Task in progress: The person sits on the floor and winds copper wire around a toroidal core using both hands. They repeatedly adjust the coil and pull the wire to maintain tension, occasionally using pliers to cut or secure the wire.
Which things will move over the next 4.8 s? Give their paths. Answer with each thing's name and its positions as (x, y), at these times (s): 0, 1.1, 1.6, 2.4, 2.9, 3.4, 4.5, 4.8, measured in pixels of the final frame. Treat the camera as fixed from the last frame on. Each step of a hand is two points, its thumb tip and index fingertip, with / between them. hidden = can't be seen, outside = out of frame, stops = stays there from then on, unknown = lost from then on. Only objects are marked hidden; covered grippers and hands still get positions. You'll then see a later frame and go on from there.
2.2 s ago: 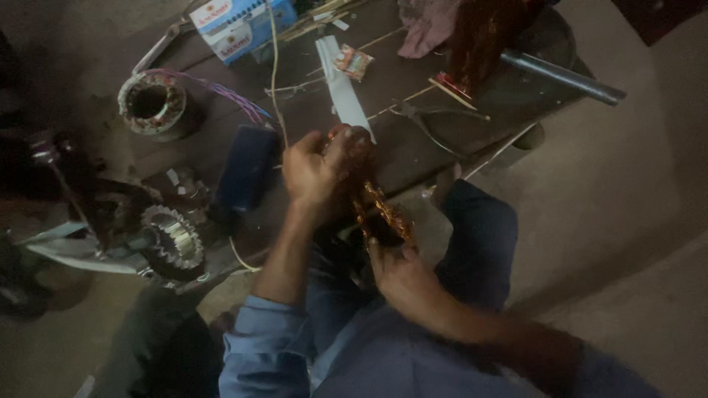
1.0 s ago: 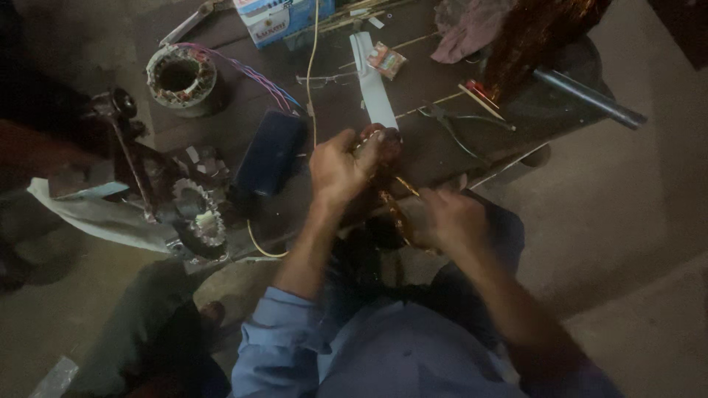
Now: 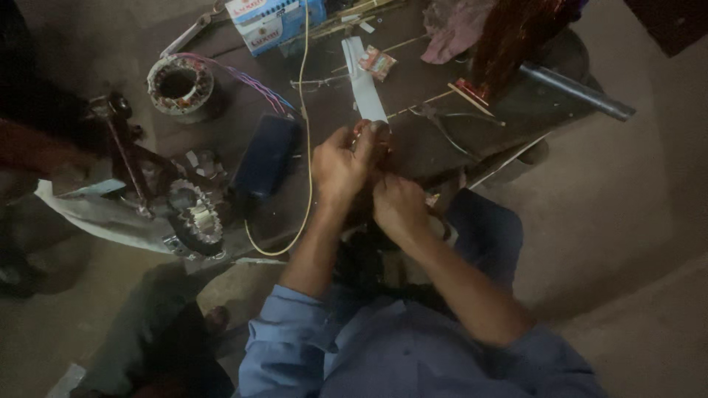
copper wire loop: (409, 208) (408, 196) (414, 197) (416, 208) (406, 203) (421, 209) (433, 198) (433, 202)
left hand: (375, 127)/(360, 139) (360, 128)/(353, 137) (375, 133)/(359, 144) (365, 136)/(356, 147) (359, 138)/(354, 144) (371, 139)/(361, 143) (371, 131)/(359, 145) (371, 133)/(358, 149)
right hand: (378, 190)/(381, 189) (378, 180)/(391, 164) (382, 176)/(385, 168) (435, 210)/(434, 198) (382, 188)/(386, 182) (449, 194)/(437, 206) (374, 185)/(379, 180) (382, 194)/(385, 191)

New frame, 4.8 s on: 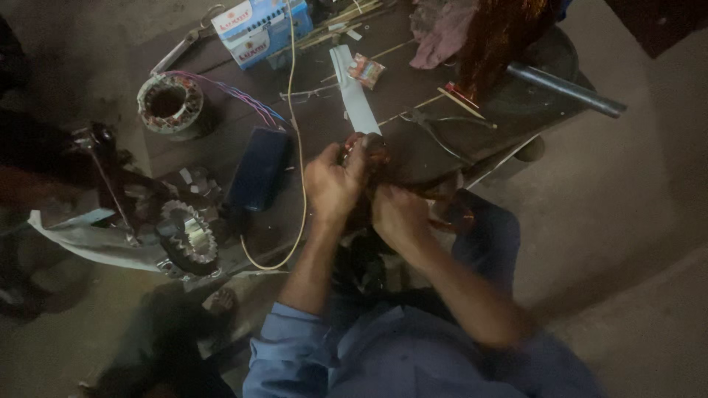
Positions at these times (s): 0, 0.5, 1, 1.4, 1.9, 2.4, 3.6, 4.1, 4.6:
copper wire loop: (429, 206) (408, 217) (410, 205) (415, 198) (418, 208) (421, 221) (415, 218) (413, 200) (414, 197)
left hand: (362, 142)/(351, 157) (355, 139)/(348, 155) (367, 144)/(358, 152) (371, 145)/(359, 152) (365, 144)/(357, 146) (351, 147)/(346, 158) (361, 147)/(354, 144) (367, 145)/(358, 151) (369, 143)/(361, 144)
right hand: (378, 200)/(381, 197) (427, 257)/(421, 240) (392, 199)/(401, 181) (385, 183)/(391, 172) (450, 216)/(447, 215) (474, 213)/(461, 220) (441, 216)/(440, 213) (391, 193)/(386, 168) (397, 185)/(390, 175)

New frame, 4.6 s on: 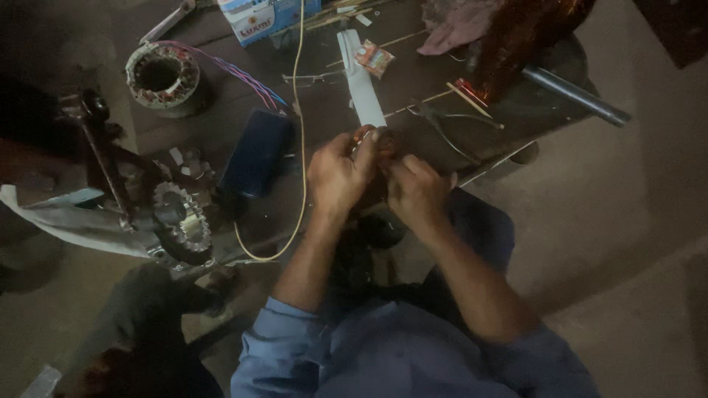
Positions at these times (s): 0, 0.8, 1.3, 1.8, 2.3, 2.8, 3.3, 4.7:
copper-wound ring core: (373, 154) (366, 153) (360, 158) (361, 160) (358, 162) (358, 161) (349, 168) (348, 168)
copper wire loop: (414, 192) (407, 191) (407, 199) (415, 200) (417, 193) (407, 182) (431, 186) (434, 184)
left hand: (374, 135)/(364, 135) (355, 126)/(353, 144) (342, 130)/(349, 149) (351, 138)/(354, 140) (342, 141)/(350, 141) (336, 140)/(342, 143) (324, 139)/(340, 136) (348, 173)/(347, 149)
right hand: (397, 179)/(391, 169) (384, 173)/(382, 169) (369, 196)/(380, 180) (372, 194)/(375, 189) (372, 193)/(373, 192) (363, 201)/(392, 145) (344, 213)/(356, 133) (336, 209)/(352, 133)

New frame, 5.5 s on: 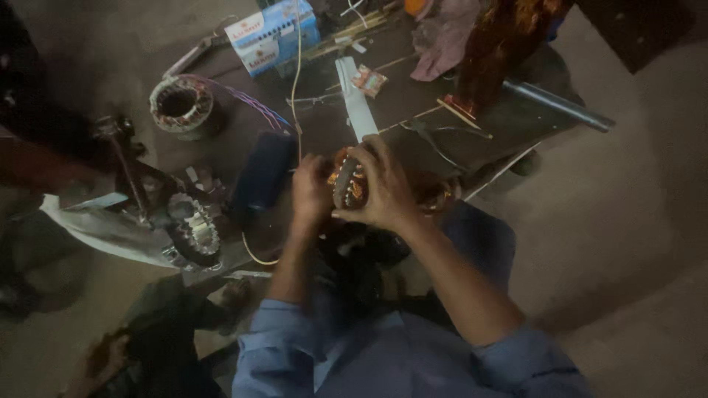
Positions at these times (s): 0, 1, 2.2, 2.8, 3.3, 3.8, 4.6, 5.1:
copper-wound ring core: (348, 180) (362, 165) (364, 170) (366, 174) (365, 173) stops
copper wire loop: (429, 196) (397, 220) (397, 226) (393, 225) (392, 223) (391, 219) stops
metal pliers: (431, 134) (436, 137) (385, 231) (381, 252) (386, 220) stops
left hand: (339, 161)/(333, 148) (377, 143)/(373, 141) (378, 145)/(377, 148) (381, 152)/(379, 150) (383, 150)/(378, 149) (385, 150)/(382, 152) (375, 148)/(375, 150) (376, 150)/(374, 148)
right hand: (336, 217)/(351, 145) (429, 159)/(445, 137) (400, 269)/(382, 256) (396, 284)/(388, 266) (392, 238)/(381, 227) (381, 222)/(372, 215) (386, 242)/(372, 230) (377, 248)/(374, 234)

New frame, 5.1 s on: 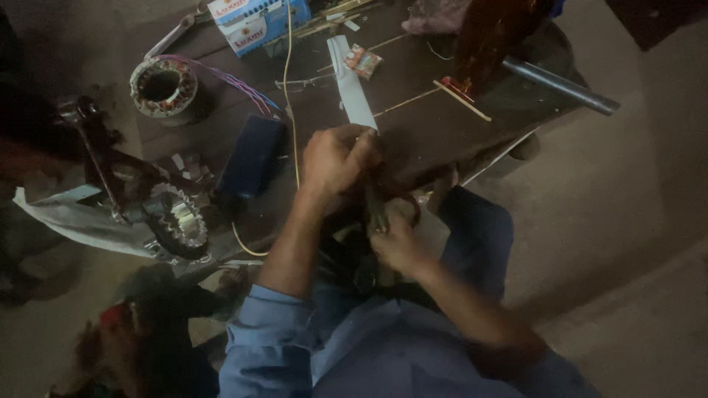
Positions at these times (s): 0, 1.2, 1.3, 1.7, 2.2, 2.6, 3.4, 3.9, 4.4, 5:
copper wire loop: (391, 206) (391, 195) (394, 197) (386, 203) (385, 212) (389, 194) (388, 203) (390, 197) (393, 194) (402, 188)
metal pliers: (375, 206) (370, 210) (371, 213) (408, 209) (425, 126) stops
left hand: (370, 135)/(368, 133) (363, 123)/(362, 125) (363, 129)/(363, 132) (355, 125)/(351, 121) (368, 141)/(340, 117) (350, 128)/(360, 138) (359, 132)/(355, 131) (341, 131)/(346, 133) (359, 144)/(351, 135) (360, 141)/(357, 135)
right hand: (372, 235)/(369, 221) (377, 237)/(381, 218) (373, 243)/(378, 223) (434, 250)/(419, 225) (411, 157)/(424, 139) (375, 188)/(381, 172) (374, 163)/(373, 158) (374, 164)/(373, 157) (383, 165)/(390, 156) (431, 160)/(431, 153)

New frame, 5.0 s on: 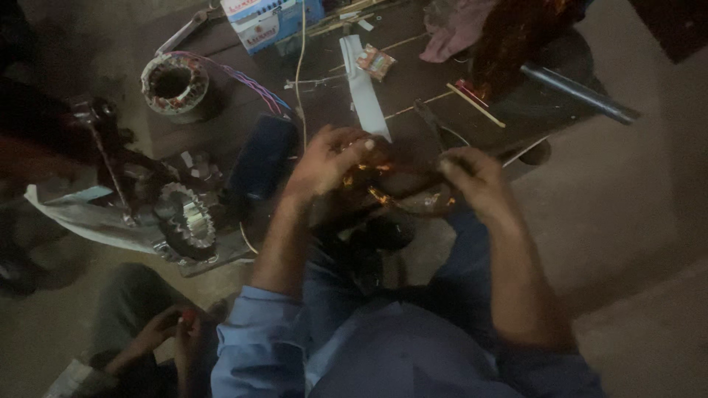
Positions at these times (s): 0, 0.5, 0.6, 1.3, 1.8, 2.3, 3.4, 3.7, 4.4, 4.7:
copper wire loop: (412, 191) (410, 192) (410, 189) (404, 198) (403, 198) (395, 207) (395, 208) (389, 212) (386, 205) (387, 205)
metal pliers: (438, 128) (438, 136) (443, 137) (399, 202) (399, 191) (395, 193) (395, 199) (398, 198) (394, 193) (396, 203)
left hand: (371, 144)/(368, 137) (371, 140)/(360, 135) (365, 140)/(347, 136) (372, 142)/(357, 135) (378, 144)/(360, 139) (378, 151)/(372, 146) (386, 146)/(375, 152) (377, 140)/(369, 145) (364, 133)/(360, 135) (369, 137)/(355, 135)
right hand: (442, 164)/(441, 157) (434, 147)/(452, 135) (439, 144)/(457, 133) (408, 216)/(409, 198) (398, 205)/(403, 195) (389, 203)/(398, 207) (393, 215)/(405, 208) (396, 211)/(396, 216) (394, 214)/(402, 220) (396, 227)/(396, 220)

